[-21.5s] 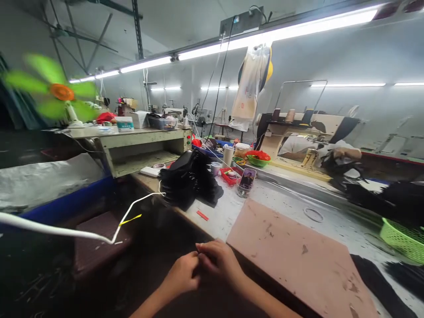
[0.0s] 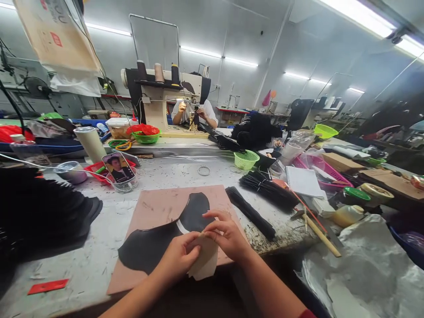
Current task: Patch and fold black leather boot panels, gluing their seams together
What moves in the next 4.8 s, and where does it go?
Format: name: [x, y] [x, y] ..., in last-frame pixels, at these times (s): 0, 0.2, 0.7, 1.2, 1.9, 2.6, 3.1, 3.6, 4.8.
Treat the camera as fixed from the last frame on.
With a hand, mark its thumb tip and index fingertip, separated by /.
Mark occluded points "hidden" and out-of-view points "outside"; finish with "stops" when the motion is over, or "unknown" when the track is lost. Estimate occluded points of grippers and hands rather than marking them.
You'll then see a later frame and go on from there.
white fabric patch: [204, 258] [201, 268] [202, 265] [198, 260] [204, 259] [214, 270] [207, 262] [211, 267] [204, 259]
white fabric patch: [207, 256] [210, 253] [204, 262] [206, 248] [213, 248] [216, 265] [215, 251] [221, 257] [208, 250]
left hand: [200, 246]/[209, 243] [200, 253]/[207, 253] [200, 249]/[210, 244] [200, 242]/[204, 239] [204, 242]/[210, 238] [213, 261]/[219, 258] [205, 244]/[208, 245] [208, 256]/[212, 255] [207, 257]/[203, 247]
right hand: [202, 233]/[201, 237] [242, 226]/[234, 235] [202, 241]/[203, 238] [237, 254]/[238, 253] [248, 243]/[251, 254] [223, 253]/[225, 256] unknown

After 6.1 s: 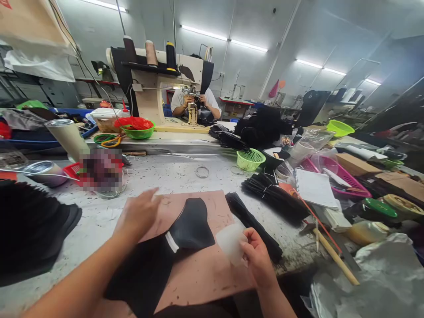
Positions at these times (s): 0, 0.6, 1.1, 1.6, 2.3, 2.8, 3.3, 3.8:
black leather boot panel: [161, 250] [181, 270] [170, 267] [164, 267] [165, 288] stops
white fabric patch: [231, 242] [218, 228] [230, 236] [227, 240] [197, 242] [194, 244] [193, 244] [194, 237]
left hand: [162, 209]/[169, 204] [178, 295]/[192, 251] [158, 277]/[178, 260] [151, 282]/[161, 282] [193, 233]/[193, 229] [191, 232]/[186, 234] [185, 239]/[182, 233] [184, 229]/[178, 232]
right hand: [238, 239]/[242, 240] [225, 227]/[226, 217] [237, 235]/[239, 225] [235, 239]/[236, 229] [208, 238]/[208, 231] [205, 242]/[209, 230] [205, 245]/[199, 236] [205, 237]/[200, 232]

